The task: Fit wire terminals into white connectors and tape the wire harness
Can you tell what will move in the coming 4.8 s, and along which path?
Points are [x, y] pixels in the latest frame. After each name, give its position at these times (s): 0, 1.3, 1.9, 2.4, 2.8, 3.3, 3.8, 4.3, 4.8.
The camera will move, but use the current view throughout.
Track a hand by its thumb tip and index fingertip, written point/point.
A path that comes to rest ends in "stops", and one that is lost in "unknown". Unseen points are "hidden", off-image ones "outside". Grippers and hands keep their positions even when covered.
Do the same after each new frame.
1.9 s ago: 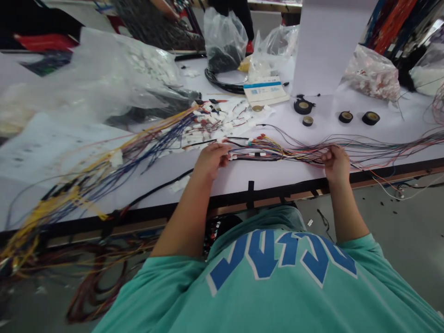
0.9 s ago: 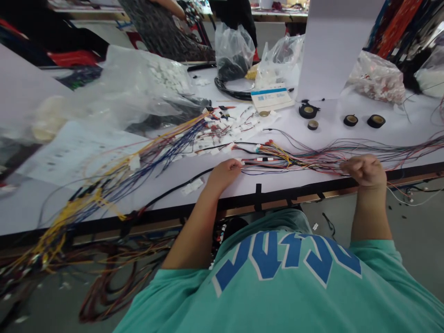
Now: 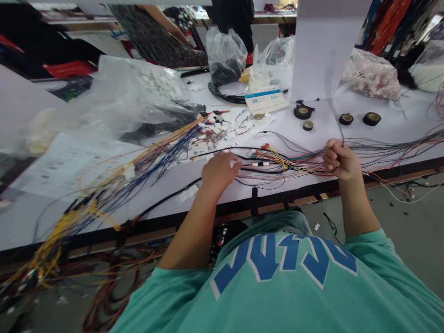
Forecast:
multicoloured wire harness: [295, 164] [293, 165] [296, 165] [301, 164] stops
left hand: [241, 161]/[240, 163] [260, 151]/[261, 152] [265, 153]/[262, 158] [283, 148]/[285, 157] [277, 164]/[274, 171] [314, 162]/[306, 167] [291, 138]/[291, 145] [300, 180]/[301, 186] [293, 158]/[294, 162]
right hand: [331, 141]/[327, 147] [277, 154]/[280, 159] [308, 159]/[306, 159] [326, 153]/[328, 150] [331, 160]/[328, 158] [329, 166]/[323, 163] [332, 166]/[328, 163] [317, 167]/[315, 158] [297, 182]/[297, 186]

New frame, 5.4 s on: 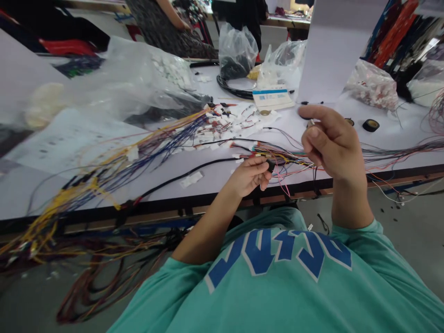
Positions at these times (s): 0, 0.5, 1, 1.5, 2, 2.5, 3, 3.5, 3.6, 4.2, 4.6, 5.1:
left hand: [275, 164]/[268, 166] [270, 170]/[261, 172] [273, 170]/[264, 172] [276, 177]/[267, 186] [274, 182]/[266, 190] [243, 194]/[237, 207] [229, 192]/[225, 201] [221, 191]/[213, 204] [218, 190]/[209, 202] [250, 152]/[254, 144] [252, 147]/[253, 145] [254, 144]/[252, 138]
right hand: [307, 126]/[295, 117] [272, 170]/[274, 174] [278, 172]/[278, 182] [275, 181]/[285, 193] [273, 184]/[280, 194] [287, 146]/[284, 148] [276, 151]/[274, 153] [292, 144]/[289, 147] [291, 143]/[288, 146] [271, 152]/[273, 156] [272, 145]/[275, 149] [274, 151]/[275, 148]

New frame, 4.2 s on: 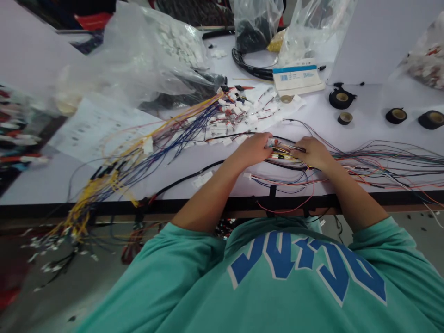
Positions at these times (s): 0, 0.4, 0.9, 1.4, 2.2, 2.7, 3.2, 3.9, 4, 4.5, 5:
multicoloured wire harness: [325, 165] [323, 163] [323, 162] [324, 162] [324, 162] [325, 163] [324, 164] [323, 168] [324, 168] [316, 164] [316, 168]
left hand: [268, 150]/[273, 139] [271, 145]/[272, 141] [273, 143]/[271, 134] [269, 146]/[270, 137] [268, 152]/[267, 143] [273, 135]/[271, 140] [281, 137]/[272, 141] [283, 154]/[279, 153] [281, 154]/[278, 155] [298, 183]/[302, 185] [303, 193]/[305, 194]
right hand: [291, 151]/[293, 155] [296, 145]/[297, 149] [297, 154]/[298, 149] [297, 155]/[297, 150] [297, 157]/[298, 151] [295, 156]/[296, 153] [289, 144]/[287, 152] [287, 153]/[285, 157] [290, 155]/[288, 159] [299, 144]/[297, 148] [366, 121]/[361, 117]

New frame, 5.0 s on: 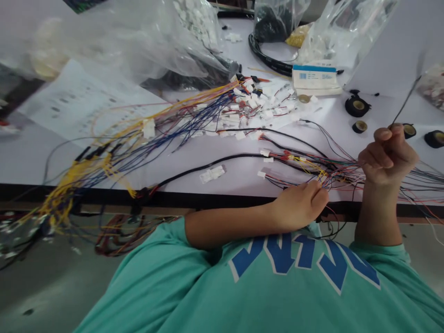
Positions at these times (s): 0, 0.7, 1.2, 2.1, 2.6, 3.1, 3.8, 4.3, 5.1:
multicoloured wire harness: [336, 175] [338, 175] [335, 176] [343, 174] [345, 178] [347, 178] [346, 178] [344, 177] [340, 177]
left hand: [319, 198]/[317, 198] [325, 204]/[321, 206] [301, 173]/[301, 172] [299, 191]/[298, 192] [293, 190]/[291, 190] [288, 191]/[288, 192] [305, 201]/[304, 201] [294, 188]/[294, 180] [269, 162]/[268, 162]
right hand: [395, 136]/[393, 132] [383, 132]/[372, 139] [304, 159]/[308, 161] [333, 156]/[326, 152] [348, 190]/[334, 186] [353, 201]/[339, 197] [296, 179]/[296, 183] [344, 123]/[332, 135] [302, 157]/[296, 159]

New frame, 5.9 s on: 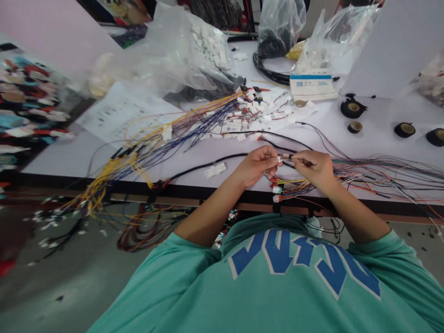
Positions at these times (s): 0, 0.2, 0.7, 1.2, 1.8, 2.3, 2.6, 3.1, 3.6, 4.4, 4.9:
multicoloured wire harness: [332, 174] [333, 173] [333, 172] [337, 176] [337, 176] stops
left hand: [282, 162]/[274, 158] [282, 161]/[275, 158] [285, 159]/[283, 156] [286, 159]/[285, 157] [287, 159]/[286, 155] [292, 161]/[288, 158] [293, 162]/[288, 157] [301, 167]/[288, 157] [300, 164]/[287, 159] [302, 167]/[292, 162] [303, 164]/[293, 161]

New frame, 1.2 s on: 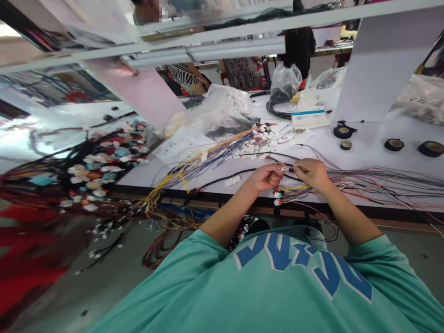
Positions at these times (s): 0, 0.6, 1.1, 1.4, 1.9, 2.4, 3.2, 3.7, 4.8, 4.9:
left hand: [284, 170]/[283, 168] [285, 170]/[284, 167] [287, 171]/[285, 169] [288, 171]/[285, 168] [290, 171]/[284, 168] [292, 171]/[284, 169] [295, 174]/[288, 171] [295, 172]/[288, 170] [284, 165]/[278, 163] [283, 169]/[278, 166]

